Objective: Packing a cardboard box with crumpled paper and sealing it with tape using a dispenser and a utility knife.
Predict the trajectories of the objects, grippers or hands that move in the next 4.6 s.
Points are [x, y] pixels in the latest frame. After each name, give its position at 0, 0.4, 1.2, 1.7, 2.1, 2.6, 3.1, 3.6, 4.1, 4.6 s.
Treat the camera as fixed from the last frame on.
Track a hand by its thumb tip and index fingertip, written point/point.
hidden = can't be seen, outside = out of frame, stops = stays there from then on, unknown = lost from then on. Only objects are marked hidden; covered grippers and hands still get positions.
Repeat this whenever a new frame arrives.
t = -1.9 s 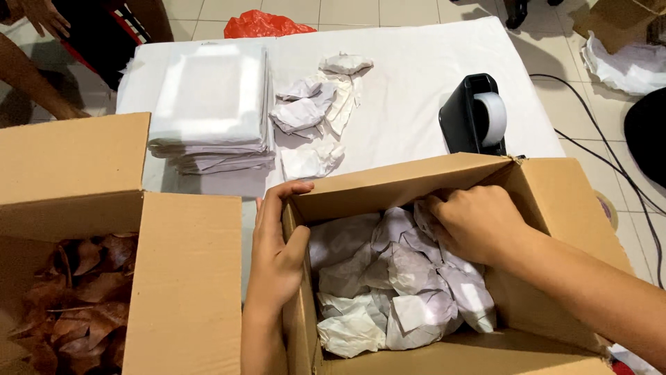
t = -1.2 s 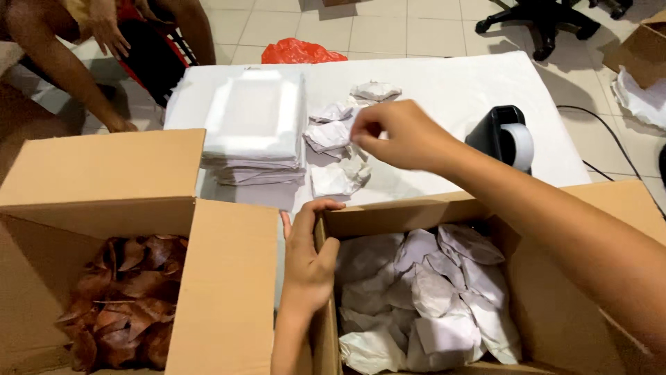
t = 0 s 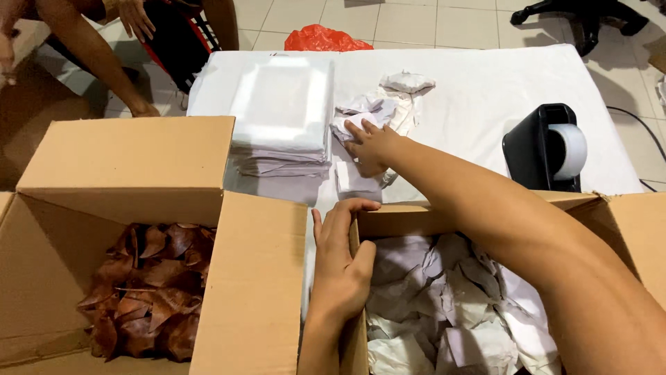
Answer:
cardboard box with white paper filling: [489, 297] [489, 298] [505, 312] [508, 312] [505, 304] [509, 306] [507, 308] [509, 308] [509, 314] [502, 315]
crumpled pale lavender paper: [356, 124] [353, 125] [403, 109] [494, 290] [475, 270] [461, 263] [458, 264] [457, 262] [462, 261] [469, 260]
left hand: [364, 250]/[376, 213] [364, 250]/[377, 213] [368, 247]/[380, 211] [370, 250]/[383, 215] [372, 249]/[386, 212] [374, 251]/[387, 213] [376, 256]/[389, 210] [377, 258]/[391, 210] [375, 253]/[387, 216] [370, 253]/[381, 219]
right hand: [367, 166]/[344, 142] [358, 135]/[355, 133] [418, 101]/[429, 80] [492, 275]/[472, 272] [503, 266]/[459, 259] [479, 249]/[475, 250] [473, 276]/[482, 264] [471, 259]/[479, 265] [447, 244]/[481, 257] [365, 144]/[347, 148]

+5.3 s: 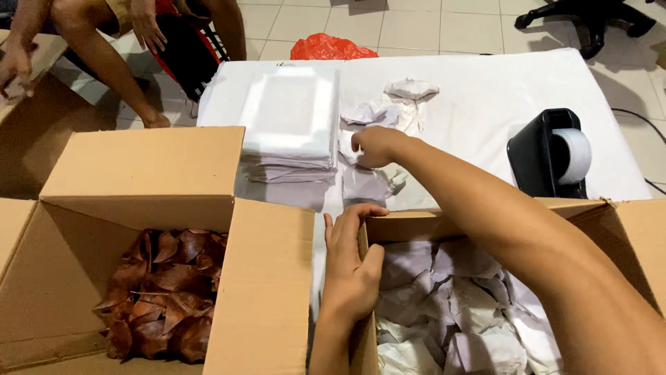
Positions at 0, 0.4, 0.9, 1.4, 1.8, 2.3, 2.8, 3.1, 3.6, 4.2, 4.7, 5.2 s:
cardboard box with white paper filling: [494, 300] [493, 297] [487, 293] [505, 312] [510, 317] [508, 309] [511, 309] [512, 308] [510, 308] [510, 308] [512, 308] [501, 302]
crumpled white paper bundle: [351, 147] [360, 171] [358, 181] [381, 144] [459, 138] [450, 145] [454, 273] [459, 323] [407, 287] [408, 288] [405, 279] [405, 279]
crumpled off-white paper piece: [373, 184] [373, 184] [368, 191] [387, 158] [457, 148] [449, 153] [444, 269] [450, 320] [402, 285] [402, 284] hidden hidden
right hand: [363, 160]/[356, 152] [364, 173]/[360, 163] [354, 198]/[361, 159] [382, 146]/[385, 144] [457, 143]/[463, 130] [464, 144]/[468, 116] [460, 262]/[449, 250] [460, 305]/[452, 292] [409, 280]/[411, 278] [404, 284]/[407, 270] [413, 297]/[405, 274] [393, 115]/[388, 103]

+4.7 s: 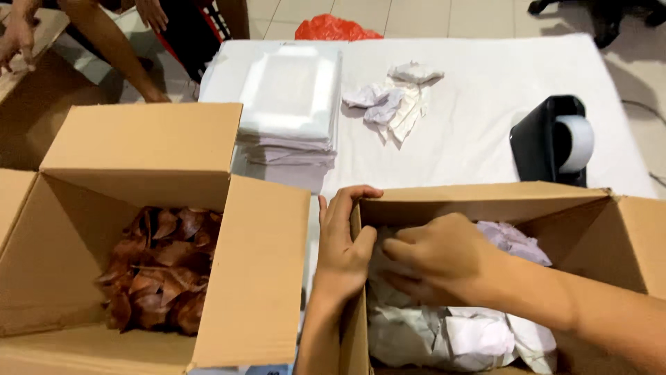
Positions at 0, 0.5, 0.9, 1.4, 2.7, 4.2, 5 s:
cardboard box with white paper filling: [489, 286] [478, 280] [467, 238] [463, 250] [467, 251] [491, 283] [495, 281]
long crumpled lavender paper: [376, 102] [376, 102] [361, 108] [360, 100] [365, 147] [429, 100] [491, 67]
right hand: [396, 276]/[390, 254] [387, 97]/[383, 85] [371, 129]/[353, 103] [367, 127]/[358, 91] [359, 152]/[366, 137] [437, 94]/[446, 78] [503, 63]/[520, 53]

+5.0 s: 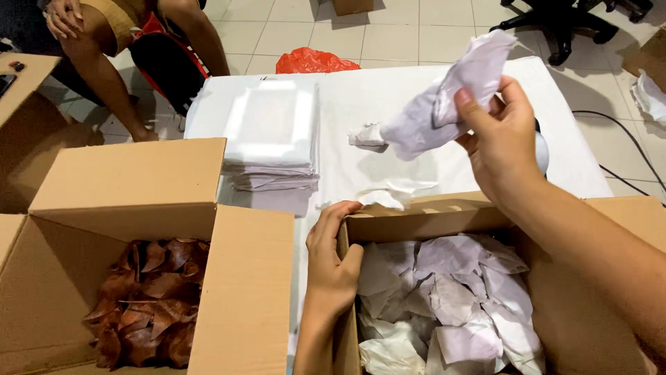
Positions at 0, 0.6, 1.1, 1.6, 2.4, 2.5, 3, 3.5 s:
cardboard box with white paper filling: [473, 294] [466, 306] [464, 301] [464, 299] [461, 297] [459, 294] [446, 273] [452, 283]
long crumpled lavender paper: [450, 99] [433, 258] [420, 283] [422, 284] [420, 277] stops
thin wrinkled cream paper sheet: [385, 195] [289, 177] [279, 178] stops
small white paper wad: [368, 136] [368, 136] [368, 136] [368, 136] [368, 136] [368, 136] [358, 138] [361, 152]
left hand: [353, 251]/[360, 209] [345, 250]/[332, 198] [347, 257]/[336, 200] [346, 255]/[343, 197] [345, 253]/[357, 220] [344, 252]/[356, 221] [340, 249]/[351, 217] [341, 247]/[351, 215]
right hand: [459, 95]/[473, 86] [445, 259]/[414, 235] [404, 276]/[400, 254] [422, 280]/[415, 252] [400, 118]/[401, 125] [388, 117]/[383, 120] [372, 157]/[361, 127] [365, 168]/[358, 140]

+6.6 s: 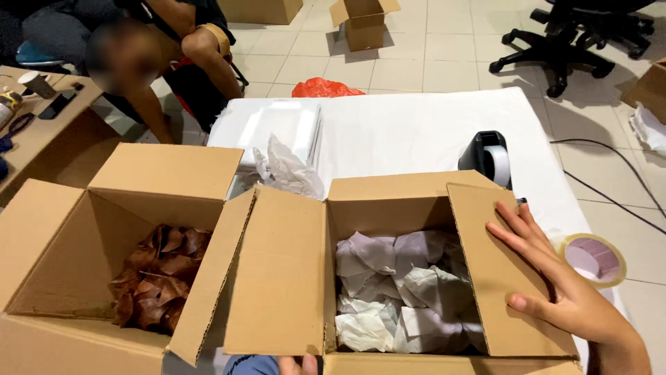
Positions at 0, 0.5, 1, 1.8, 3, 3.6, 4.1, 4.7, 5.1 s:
cardboard box with white paper filling: [421, 279] [428, 278] [433, 285] [430, 255] [425, 242] [427, 243] [429, 244] [427, 240] [423, 239]
right hand: [506, 300]/[489, 227] [506, 289]/[484, 239] [575, 340]/[532, 303] [554, 312]/[527, 302] [505, 260]/[522, 201] [508, 262]/[540, 191] [540, 218]/[525, 173] [525, 215]/[501, 207] [515, 226]/[495, 207]

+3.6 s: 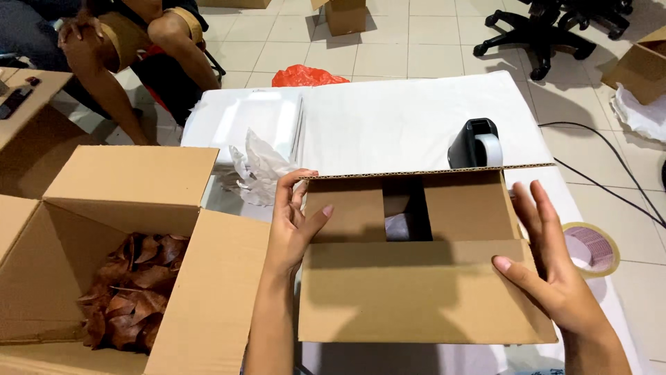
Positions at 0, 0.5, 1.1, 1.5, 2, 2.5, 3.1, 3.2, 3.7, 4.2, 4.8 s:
left hand: [329, 208]/[311, 177] [297, 213]/[316, 191] [316, 220]/[326, 205] [313, 225]/[307, 189] [316, 227]/[303, 191] [321, 231]/[315, 197] [325, 234]/[334, 226] [328, 238]/[330, 227] [392, 292]/[383, 242] [392, 295]/[385, 249] [386, 290]/[380, 247]
right hand: [502, 261]/[535, 184] [538, 216]/[520, 166] [521, 211]/[494, 202] [509, 223]/[487, 202] [503, 228]/[491, 205] [495, 227]/[494, 213] [492, 237]/[489, 226] [498, 241]/[480, 241] [480, 296]/[466, 244] [464, 285]/[462, 241] [468, 281]/[464, 241]

